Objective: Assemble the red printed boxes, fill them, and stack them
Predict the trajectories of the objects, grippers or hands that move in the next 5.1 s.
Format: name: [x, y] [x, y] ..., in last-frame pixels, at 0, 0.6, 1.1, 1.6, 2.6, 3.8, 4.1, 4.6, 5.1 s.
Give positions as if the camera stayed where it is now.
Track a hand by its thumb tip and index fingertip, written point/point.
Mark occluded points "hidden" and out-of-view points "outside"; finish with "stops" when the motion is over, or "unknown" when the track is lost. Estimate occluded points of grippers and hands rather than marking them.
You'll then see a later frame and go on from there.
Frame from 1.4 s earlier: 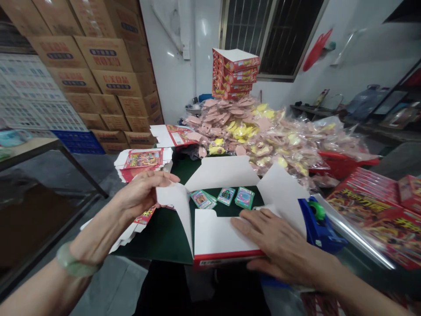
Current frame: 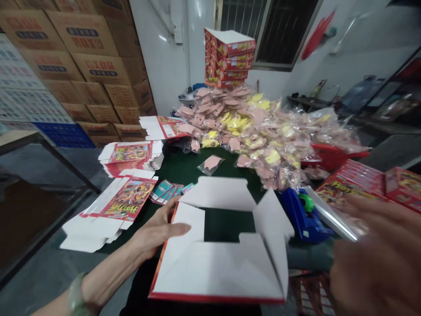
large red and white display carton: [220, 246] [195, 268] [193, 289] [185, 294] [177, 287] [187, 293] [188, 297] [184, 303] [205, 206]
left hand: [194, 226]/[191, 200] [176, 247]/[171, 225] [172, 263]/[170, 241] [165, 249]/[169, 224] [163, 248]/[175, 226] [183, 257]/[179, 243] [183, 263]/[178, 248] [168, 274]/[193, 242] unknown
right hand: [300, 237]/[312, 206] [246, 241]/[238, 215] [227, 256]/[232, 220] [221, 264]/[220, 244] [227, 262]/[198, 253] [206, 258]/[195, 229] [204, 260]/[192, 230] [214, 274]/[199, 254] [229, 248]/[207, 235]

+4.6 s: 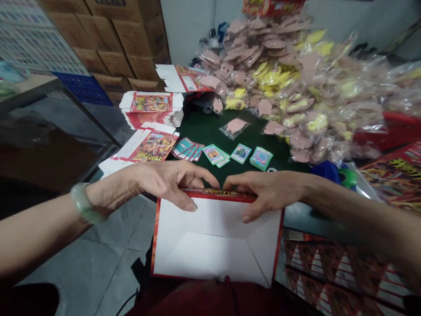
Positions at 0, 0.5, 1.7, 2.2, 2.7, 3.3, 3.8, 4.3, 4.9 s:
large red and white display carton: [217, 235] [254, 147] hidden hidden [247, 161] [247, 161] [245, 166] [245, 165] [248, 169]
sealed red printed box: outside outside outside outside outside [243, 149] [262, 145] [260, 147] [257, 150]
right hand: [241, 220]/[225, 202] [269, 198]/[247, 181] outside outside unknown

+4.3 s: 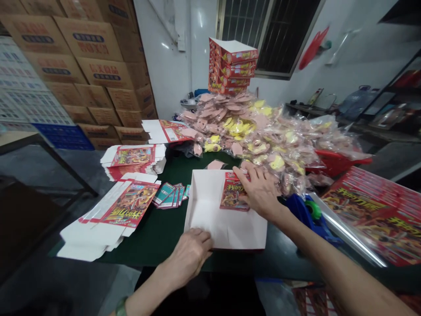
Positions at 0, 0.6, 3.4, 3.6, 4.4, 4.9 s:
large red and white display carton: [227, 211] [231, 216] [354, 174] stops
red printed box with white flaps: [128, 204] [128, 204] [128, 204] [126, 208] [147, 228] [202, 253]
left hand: [213, 250]/[215, 249] [130, 219]/[126, 209] [103, 216]/[94, 205] [116, 228]/[105, 211] [140, 238]/[118, 217] [203, 240]/[203, 240]
right hand: [242, 191]/[236, 169] [243, 193]/[242, 169] [278, 187]/[275, 182] [165, 197]/[160, 198] [132, 204]/[143, 209] [175, 210]/[188, 218]

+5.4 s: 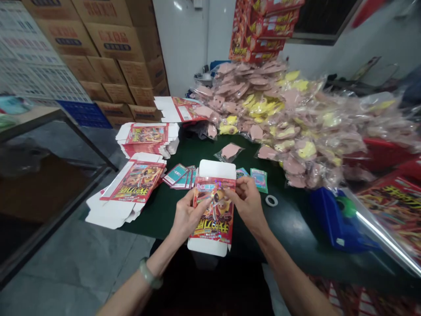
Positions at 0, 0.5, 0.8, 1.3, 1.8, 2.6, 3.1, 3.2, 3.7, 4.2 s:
red printed box with white flaps: [212, 211] [218, 206] [211, 200] [218, 201] [219, 202] [221, 208] [225, 213] [225, 215] [223, 215] [219, 209]
left hand: [211, 201]/[210, 191] [212, 214]/[207, 201] [205, 214]/[197, 200] [206, 209]/[198, 186] [200, 197]/[212, 194] [195, 205]/[211, 201] [206, 214]/[220, 209] [207, 215]/[221, 212] [205, 223]/[223, 214] [214, 216]/[218, 204]
right hand: [228, 192]/[238, 187] [230, 210]/[238, 185] [225, 206]/[228, 190] [241, 204]/[235, 191] [241, 206]/[240, 197] [248, 213]/[242, 200] [240, 223]/[239, 207] [241, 222]/[240, 210] [242, 218]/[240, 210] [241, 213]/[242, 199]

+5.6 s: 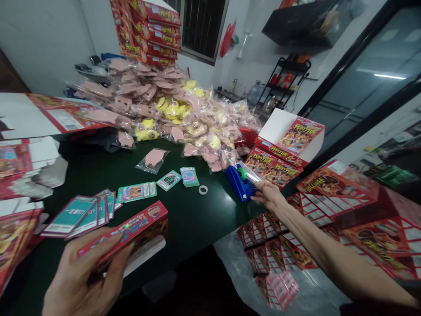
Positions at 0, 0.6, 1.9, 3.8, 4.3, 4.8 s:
red printed box with white flaps: hidden hidden [129, 248] hidden [127, 252] [138, 254]
pink item in clear wrapper: [153, 159] [153, 159] [153, 159] [144, 159] [152, 151] [166, 196]
right hand: [254, 181]/[253, 182] [253, 192]/[253, 192] [132, 238]/[159, 211] [154, 159]/[151, 156] [169, 149]/[165, 143] [181, 169]/[192, 168]

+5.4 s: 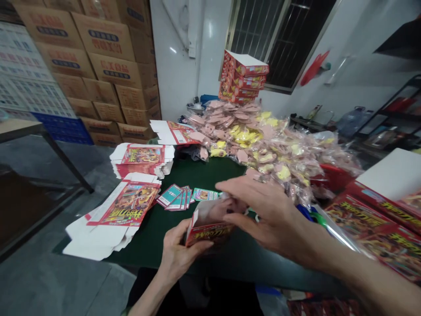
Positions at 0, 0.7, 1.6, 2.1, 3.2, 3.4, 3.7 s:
red printed box with white flaps: [210, 226] [201, 235] [195, 235] [196, 236] [201, 246] stops
pink item in clear wrapper: [222, 211] hidden [197, 237] [197, 237] hidden hidden hidden
green-bordered trading card: [248, 198] [248, 198] [248, 198] [249, 197] [230, 182] [228, 189] [226, 193]
left hand: [211, 240]/[203, 225] [197, 242]/[193, 241] [200, 244]/[189, 235] [199, 245]/[190, 237] [200, 254]/[194, 243] stops
right hand: [228, 210]/[214, 195] [199, 246]/[193, 234] [248, 205]/[245, 200] [251, 204]/[247, 200] [229, 189]/[228, 192] [220, 200]/[226, 198] [223, 197]/[230, 199]

